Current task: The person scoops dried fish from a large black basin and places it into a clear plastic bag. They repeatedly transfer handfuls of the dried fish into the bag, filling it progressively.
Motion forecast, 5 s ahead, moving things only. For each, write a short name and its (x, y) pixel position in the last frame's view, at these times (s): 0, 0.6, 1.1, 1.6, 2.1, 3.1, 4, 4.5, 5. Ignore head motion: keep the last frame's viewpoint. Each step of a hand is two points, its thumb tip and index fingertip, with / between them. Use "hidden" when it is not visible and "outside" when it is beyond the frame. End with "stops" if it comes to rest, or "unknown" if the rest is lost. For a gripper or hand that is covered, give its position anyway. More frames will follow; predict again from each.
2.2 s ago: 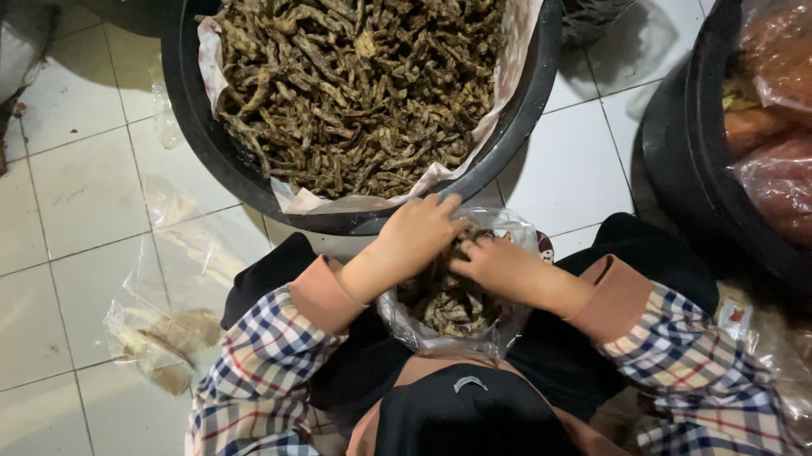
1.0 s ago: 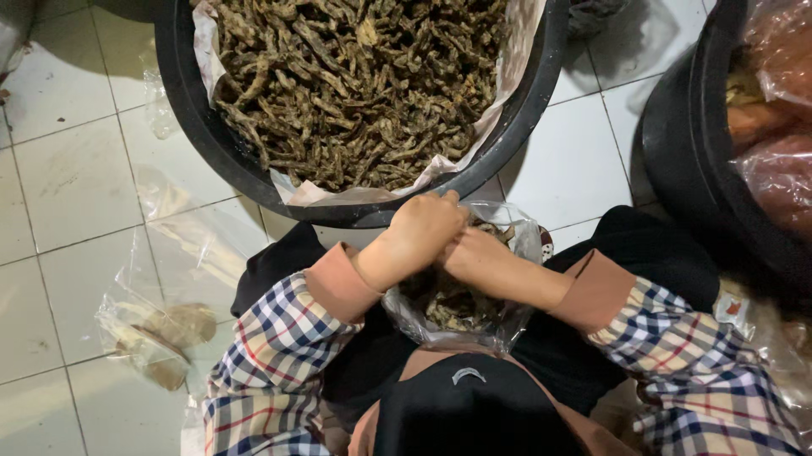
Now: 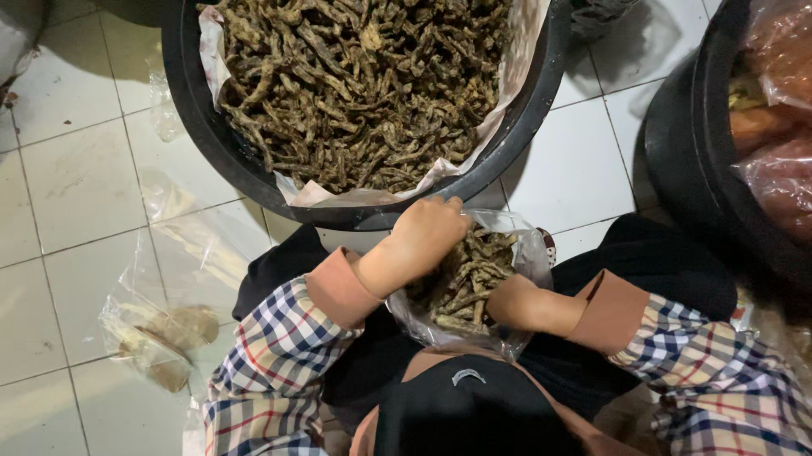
handful of dried fish: hidden hidden hidden hidden hidden hidden (279, 56) (488, 271) hidden
left hand: (444, 229)/(451, 224) (446, 230)/(451, 224) (445, 226)/(449, 223) (456, 229)/(457, 218) (399, 109)/(408, 85) (314, 131)/(316, 92) (282, 36)/(254, 26) (497, 287)/(517, 231) (375, 120)/(378, 94)
right hand: (505, 313)/(509, 313) (479, 265)/(474, 258) (501, 287)/(501, 283) (475, 274)/(456, 236) (473, 243)/(463, 222) (478, 226)/(471, 209) (489, 220)/(477, 203) (516, 200)/(506, 185) (483, 272)/(461, 250)

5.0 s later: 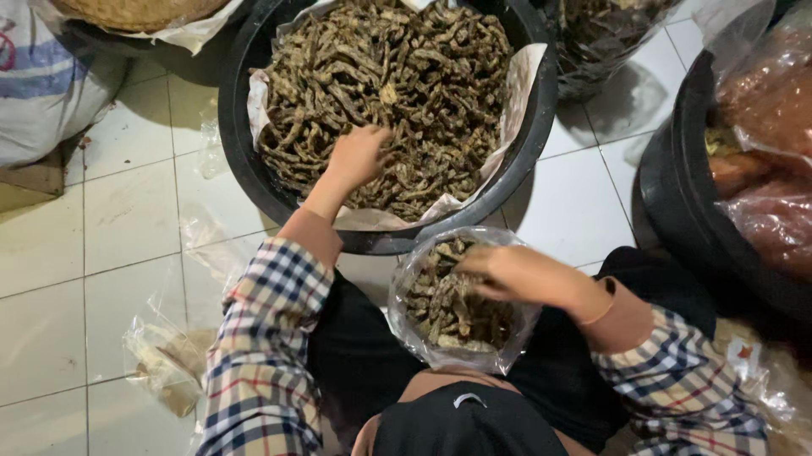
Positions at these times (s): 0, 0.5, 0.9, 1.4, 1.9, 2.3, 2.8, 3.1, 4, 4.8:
handful of dried fish: hidden hidden hidden hidden (312, 132) (297, 79) (477, 238) (464, 283) hidden hidden
left hand: (384, 161)/(388, 140) (327, 185)/(338, 141) (326, 185)/(346, 150) (330, 173)/(352, 152) (324, 155)/(327, 135) (308, 82)/(302, 75) (474, 276)/(489, 267) (441, 307)/(457, 300) (434, 282)/(434, 277) (446, 326)/(462, 327)
right hand: (473, 291)/(454, 270) (475, 272)/(442, 230) (474, 275)/(443, 234) (479, 267)/(444, 235) (470, 271)/(449, 235) (467, 273)/(449, 235) (480, 268)/(464, 246) (507, 249)/(462, 233) (497, 285)/(502, 282) (482, 282)/(462, 264)

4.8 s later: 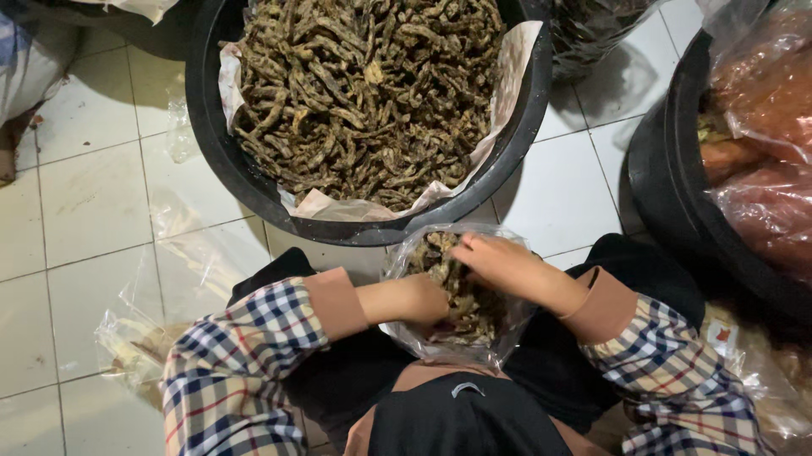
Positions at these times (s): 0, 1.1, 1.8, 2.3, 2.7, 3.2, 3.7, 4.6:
handful of dried fish: hidden hidden hidden hidden (315, 110) (304, 81) (382, 115) (466, 259)
left hand: (440, 321)/(456, 321) (314, 156)/(331, 137) (327, 151)/(331, 138) (310, 147)/(316, 117) (330, 132)/(324, 108) (316, 92)/(298, 72) (383, 121)/(367, 78) (433, 283)/(453, 266)
right hand: (476, 275)/(455, 256) (472, 308)/(476, 290) (476, 304)/(471, 287) (475, 290)/(474, 273) (480, 283)/(477, 269) (482, 281)/(467, 264) (482, 282)/(470, 256) (507, 285)/(473, 227)

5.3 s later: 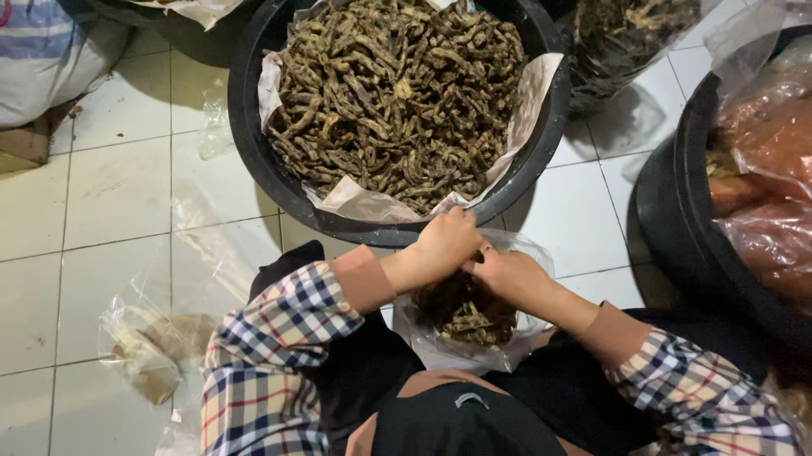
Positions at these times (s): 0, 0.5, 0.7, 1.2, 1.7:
left hand: (464, 246)/(462, 239) (449, 244)/(457, 239) (455, 244)/(475, 237) (377, 235)/(374, 187) (417, 218)/(427, 194)
right hand: (481, 275)/(473, 266) (489, 296)/(496, 291) (501, 250)/(498, 247) (516, 214)/(529, 193) (518, 219)/(533, 203)

